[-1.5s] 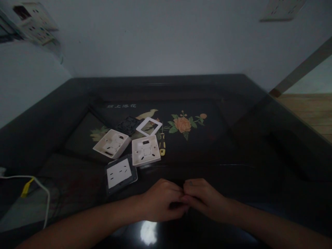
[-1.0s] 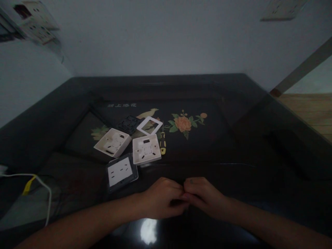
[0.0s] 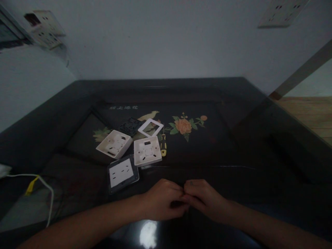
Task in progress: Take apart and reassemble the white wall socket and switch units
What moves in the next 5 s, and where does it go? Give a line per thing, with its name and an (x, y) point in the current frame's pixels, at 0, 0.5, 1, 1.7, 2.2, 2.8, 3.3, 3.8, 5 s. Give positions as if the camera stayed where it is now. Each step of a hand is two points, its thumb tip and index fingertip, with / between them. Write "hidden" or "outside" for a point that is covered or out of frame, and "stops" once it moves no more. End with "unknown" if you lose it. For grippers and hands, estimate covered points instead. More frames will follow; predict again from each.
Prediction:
dark socket module with white face: (122, 174) (122, 174) (122, 174) (122, 174) (122, 174) (122, 174) (122, 174) (125, 178) (159, 192)
white mounting box: (147, 151) (147, 151) (147, 151) (147, 151) (147, 151) (147, 151) (149, 150) (161, 155) (210, 178)
white mounting box: (115, 145) (115, 145) (115, 145) (115, 145) (115, 145) (115, 145) (122, 144) (137, 147) (172, 151)
white faceplate frame: (151, 129) (151, 129) (151, 129) (151, 129) (151, 129) (151, 129) (150, 127) (160, 132) (199, 145)
white faceplate frame: hidden hidden hidden hidden hidden hidden hidden (126, 184) (147, 176)
black switch module: (131, 127) (131, 127) (131, 127) (131, 127) (131, 127) (130, 125) (130, 125) (140, 125) (155, 126)
left hand: (184, 208)/(185, 211) (185, 207)/(185, 211) (185, 207)/(185, 211) (185, 207)/(184, 211) (185, 206)/(185, 210) (137, 143)/(143, 136) (123, 139)/(128, 129) (135, 141)/(142, 132) (156, 147)/(160, 142)
right hand: (180, 198)/(189, 208) (180, 199)/(189, 208) (180, 198)/(189, 207) (181, 198)/(190, 207) (182, 198)/(190, 207) (176, 174)/(173, 173) (147, 143)/(146, 135) (159, 149)/(157, 142) (215, 160)/(207, 152)

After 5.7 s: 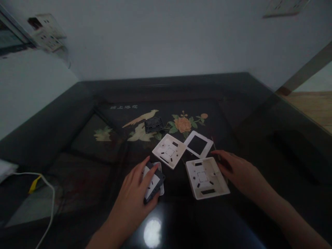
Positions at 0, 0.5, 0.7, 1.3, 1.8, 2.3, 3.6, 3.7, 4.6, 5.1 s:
dark socket module with white face: (153, 183) (136, 175) (153, 189) (180, 202) (179, 203) (177, 201) (151, 195) (157, 216) (157, 237) outside
white mounting box: (207, 178) (206, 177) (206, 177) (206, 177) (206, 177) (205, 178) (198, 191) (193, 194) (189, 195) (188, 196)
yellow and black screwdriver: (220, 162) (222, 164) (223, 164) (227, 159) (226, 166) stops
left hand: (152, 188)/(158, 165) (142, 178)/(138, 152) (156, 198)/(160, 167) (182, 225)/(190, 185) (180, 218)/(186, 184) (163, 199)/(171, 182) (147, 203)/(147, 169) (143, 198)/(144, 168) outside/(160, 226) outside
right hand: (217, 162)/(211, 157) (218, 163)/(216, 156) (220, 163)/(216, 157) (224, 163)/(219, 151) (224, 157)/(218, 152) (215, 163)/(208, 155) (208, 206)/(200, 166) (203, 210)/(196, 168) (204, 220)/(190, 173) (206, 211)/(188, 179)

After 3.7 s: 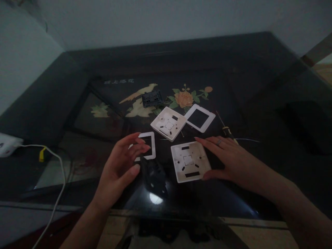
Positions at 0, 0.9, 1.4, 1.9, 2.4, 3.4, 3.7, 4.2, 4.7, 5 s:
dark socket module with white face: (154, 177) (154, 195) (152, 212) (168, 138) (180, 158) (183, 160) (184, 163) stops
white mounting box: (190, 162) (186, 162) (186, 163) (183, 164) (184, 174) (185, 171) stops
left hand: (139, 162)/(140, 136) (150, 224)/(158, 186) (145, 225)/(157, 207) (177, 147)/(172, 130) (172, 151)/(175, 140) (179, 181)/(178, 141) (179, 184)/(179, 144) (179, 188)/(179, 145) (177, 186)/(177, 143) (176, 184)/(178, 143)
right hand: (199, 175)/(195, 139) (199, 182)/(189, 144) (201, 176)/(186, 149) (196, 177)/(186, 144) (197, 151)/(191, 135) (196, 178)/(188, 147) (198, 178)/(188, 154) (198, 180)/(187, 155) (196, 183)/(186, 151) (199, 178)/(189, 147)

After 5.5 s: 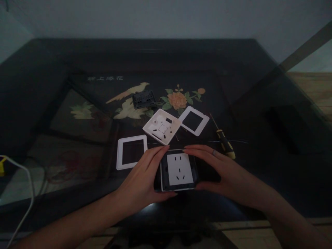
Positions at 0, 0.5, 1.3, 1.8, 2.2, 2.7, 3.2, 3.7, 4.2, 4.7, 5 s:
small metal screw: hidden hidden hidden hidden hidden hidden (181, 148) (176, 178) (196, 161) (192, 167) (191, 167)
left hand: (172, 193)/(171, 148) (173, 196)/(171, 150) (167, 189)/(169, 151) (166, 185)/(169, 151) (169, 192)/(170, 149) (170, 187)/(171, 150) (159, 158)/(164, 148) (172, 175)/(171, 179) (178, 189)/(180, 157) (175, 191)/(177, 152) (175, 188)/(177, 152)
right hand: (195, 185)/(183, 154) (194, 184)/(183, 154) (196, 186)/(182, 154) (195, 185)/(182, 154) (197, 145)/(191, 138) (188, 131)/(188, 130) (186, 148)/(186, 148) (175, 183)/(175, 179) (199, 160)/(198, 161) (196, 167)/(193, 167) (196, 168)/(192, 169)

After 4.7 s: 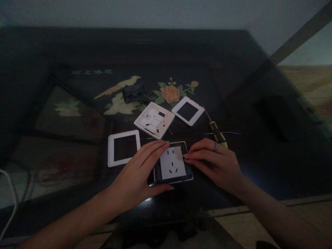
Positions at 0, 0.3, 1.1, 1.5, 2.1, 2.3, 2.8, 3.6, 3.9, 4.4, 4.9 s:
yellow and black screwdriver: (216, 131) (216, 131) (216, 131) (216, 131) (216, 131) (216, 131) (216, 131) (216, 131) (216, 131) (215, 131) (226, 128)
right hand: (189, 158)/(186, 159) (189, 159)/(185, 160) (188, 161)/(185, 162) (189, 159)/(184, 159) (188, 161)/(184, 160) (189, 161)/(184, 161) (186, 160)/(186, 162) (187, 162)/(185, 163) (186, 160)/(186, 161) (208, 136)/(208, 129) (222, 131)/(225, 119)

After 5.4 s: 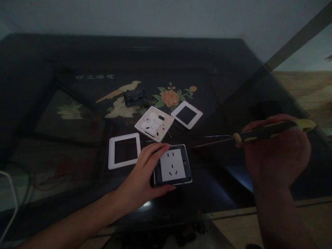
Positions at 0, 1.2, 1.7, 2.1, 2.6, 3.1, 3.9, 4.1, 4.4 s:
yellow and black screwdriver: (259, 133) hidden (210, 162) (218, 164) (221, 162) (217, 165) (215, 162) (213, 160) hidden

